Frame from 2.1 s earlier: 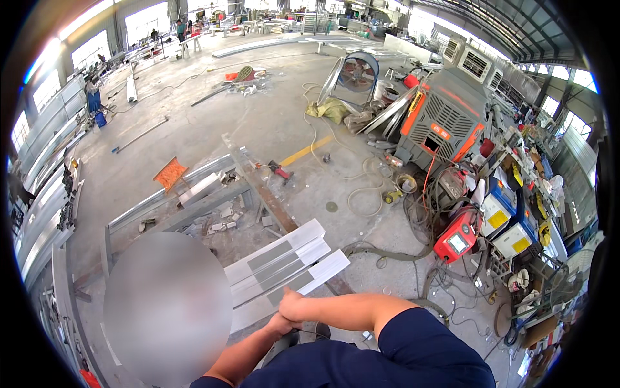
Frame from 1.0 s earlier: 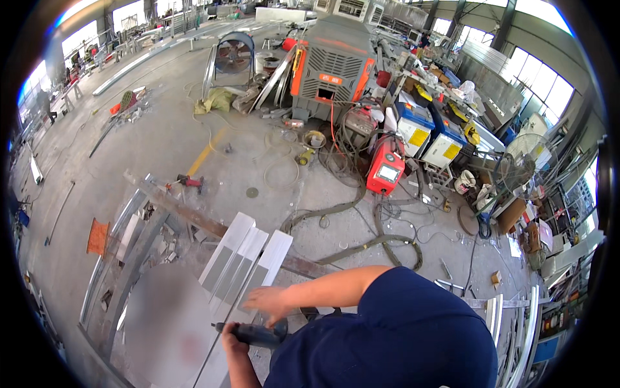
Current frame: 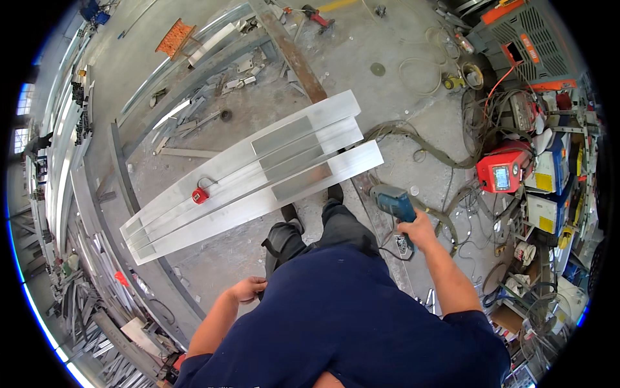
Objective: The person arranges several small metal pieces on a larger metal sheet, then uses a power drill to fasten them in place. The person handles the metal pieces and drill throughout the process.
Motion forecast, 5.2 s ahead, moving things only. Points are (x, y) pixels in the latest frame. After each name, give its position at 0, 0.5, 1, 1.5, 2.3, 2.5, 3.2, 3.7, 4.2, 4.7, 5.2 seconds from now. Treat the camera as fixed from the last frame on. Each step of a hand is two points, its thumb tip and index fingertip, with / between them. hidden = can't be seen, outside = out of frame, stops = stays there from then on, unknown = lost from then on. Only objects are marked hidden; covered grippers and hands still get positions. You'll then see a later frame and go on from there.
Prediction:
blue corded power drill: (392, 202) (393, 181) (388, 167) (362, 186) (331, 185) stops
left hand: (268, 281)/(271, 285) (202, 259)/(205, 265) (204, 221)/(207, 227) (322, 131)/(317, 131) (332, 179)/(331, 187) (330, 177)/(328, 186) stops
right hand: (400, 227)/(401, 219) (403, 205)/(402, 196) (397, 191)/(395, 176) (372, 210)/(376, 184) (346, 209)/(344, 185) (342, 205)/(342, 183) (343, 200)/(343, 178) stops

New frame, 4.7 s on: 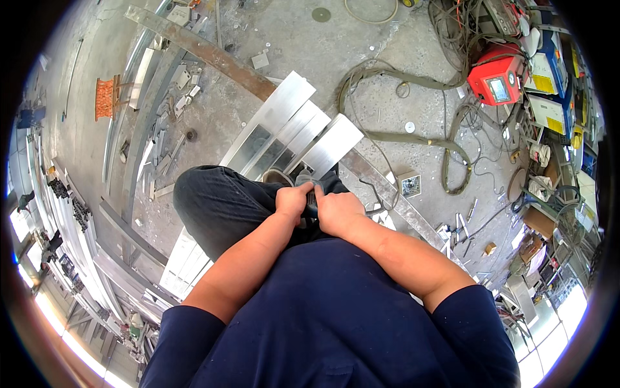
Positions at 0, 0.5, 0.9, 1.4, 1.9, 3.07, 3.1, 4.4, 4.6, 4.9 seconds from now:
blue corded power drill: (310, 194) (310, 193) (310, 193) (309, 193) (309, 193) (292, 183) (292, 182) (298, 178) stops
left hand: (310, 182)/(308, 196) (310, 182)/(308, 196) (310, 182)/(309, 195) (307, 182)/(308, 193) (309, 182)/(310, 192) (291, 170)/(289, 176) (291, 170)/(290, 176) (296, 168)/(293, 181) stops
right hand: (328, 213)/(321, 187) (329, 213)/(321, 187) (329, 213)/(321, 187) (327, 212)/(319, 186) (328, 212)/(320, 186) (313, 206)/(304, 173) (312, 205)/(304, 172) (316, 199)/(309, 169) stops

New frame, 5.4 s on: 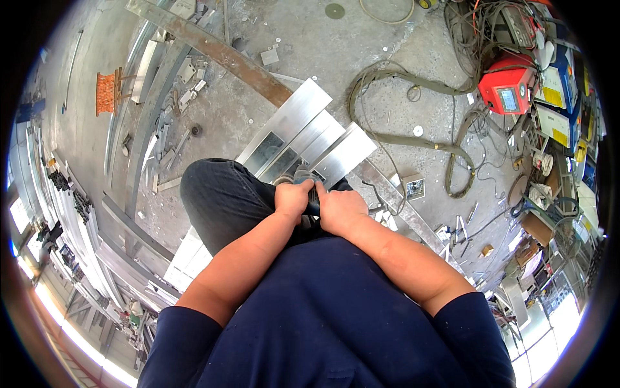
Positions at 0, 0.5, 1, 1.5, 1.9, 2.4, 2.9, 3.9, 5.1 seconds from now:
blue corded power drill: (312, 191) (313, 192) (311, 193) (304, 201) (306, 206) (381, 198) (408, 204) (296, 146) (291, 137)
left hand: (310, 183)/(307, 191) (312, 182)/(307, 193) (311, 180)/(307, 194) (306, 176)/(304, 186) (309, 188)/(307, 191) (221, 199)/(227, 198) (244, 223)/(247, 220) (248, 191)/(253, 189) (240, 187)/(237, 185)
right hand: (330, 214)/(322, 183) (330, 213)/(323, 183) (329, 213)/(322, 185) (325, 209)/(319, 183) (332, 224)/(323, 191) (395, 207)/(395, 191) (410, 190)/(411, 181) (348, 162)/(341, 127) (322, 142)/(331, 109)

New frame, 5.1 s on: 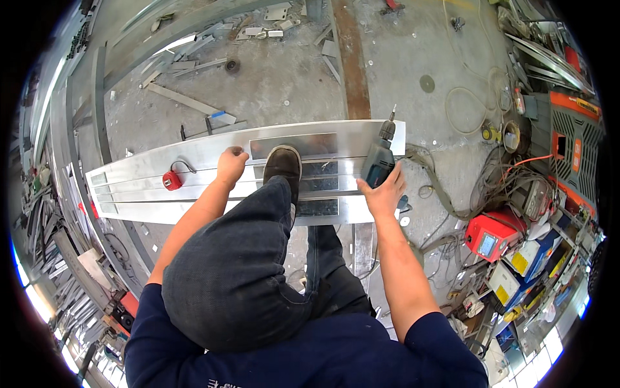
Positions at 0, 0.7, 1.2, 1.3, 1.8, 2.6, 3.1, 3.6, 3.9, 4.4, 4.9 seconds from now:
left hand: (245, 154)/(240, 149) (251, 163)/(252, 152) (250, 164)/(251, 152) (250, 163)/(251, 152) (246, 160)/(244, 155) (255, 183)/(252, 177) (256, 183)/(252, 177) (257, 182)/(251, 174) (254, 181)/(250, 173) (254, 161)/(253, 152) (252, 161)/(252, 151)
right hand: (365, 180)/(398, 161) (341, 146)/(339, 140) (342, 146)/(339, 141) (342, 146)/(339, 141) (348, 153)/(351, 147) (342, 171)/(339, 166) (342, 171)/(338, 164) (342, 171)/(339, 162) (342, 171)/(339, 163) (347, 153)/(339, 143) (348, 154)/(338, 143)

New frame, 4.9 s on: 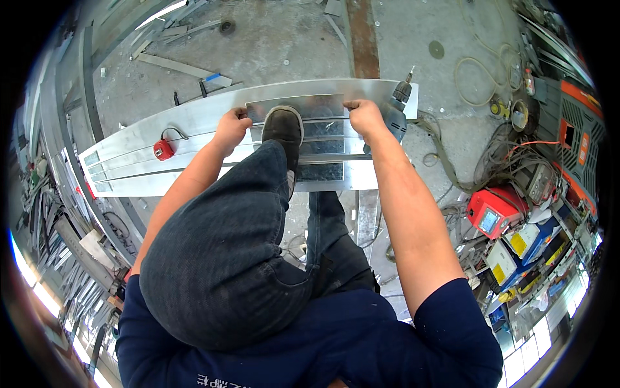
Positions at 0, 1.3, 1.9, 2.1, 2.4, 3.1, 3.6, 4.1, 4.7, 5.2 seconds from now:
blue corded power drill: (395, 117) (417, 183) (353, 185) (353, 179) (356, 175) (362, 163) stops
wide rectangular metal plate: (296, 106) (310, 106) stops
left hand: (250, 122)/(249, 112) (390, 99)/(351, 34) (341, 168)/(340, 172) (342, 160)/(341, 164) (343, 156)/(341, 161) (343, 154)/(331, 157) (343, 154)/(328, 156) (344, 155)/(327, 154) (342, 153)/(332, 157) (340, 152)/(330, 155)
right hand: (355, 115)/(344, 103) (404, 174)/(402, 155) (341, 231)/(363, 178) (343, 223)/(363, 170) (344, 218)/(364, 170) (361, 209)/(367, 166) (354, 207)/(362, 164) (359, 206)/(365, 166) stops

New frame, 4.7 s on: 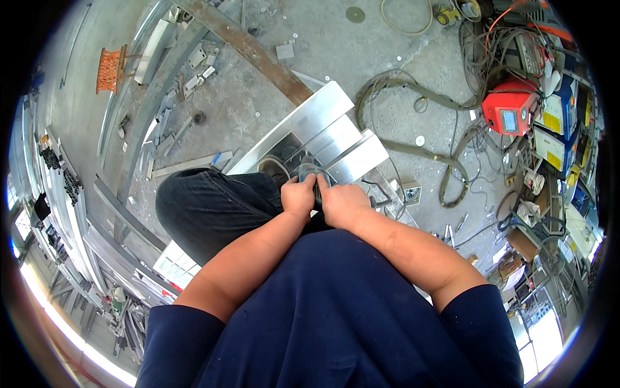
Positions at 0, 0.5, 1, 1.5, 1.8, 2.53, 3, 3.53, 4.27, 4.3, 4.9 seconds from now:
blue corded power drill: (314, 183) (313, 182) (312, 180) (312, 180) (308, 180) (298, 168) stops
left hand: (311, 174)/(310, 178) (310, 173)/(309, 177) (309, 172)/(308, 177) (310, 171)/(308, 175) (304, 173)/(308, 176) (294, 159)/(297, 165) (292, 154)/(291, 166) stops
right hand: (334, 205)/(325, 175) (332, 205)/(325, 175) (332, 204)/(324, 173) (329, 199)/(322, 169) (330, 207)/(321, 174) (319, 194)/(310, 160) (311, 189)/(308, 157) stops

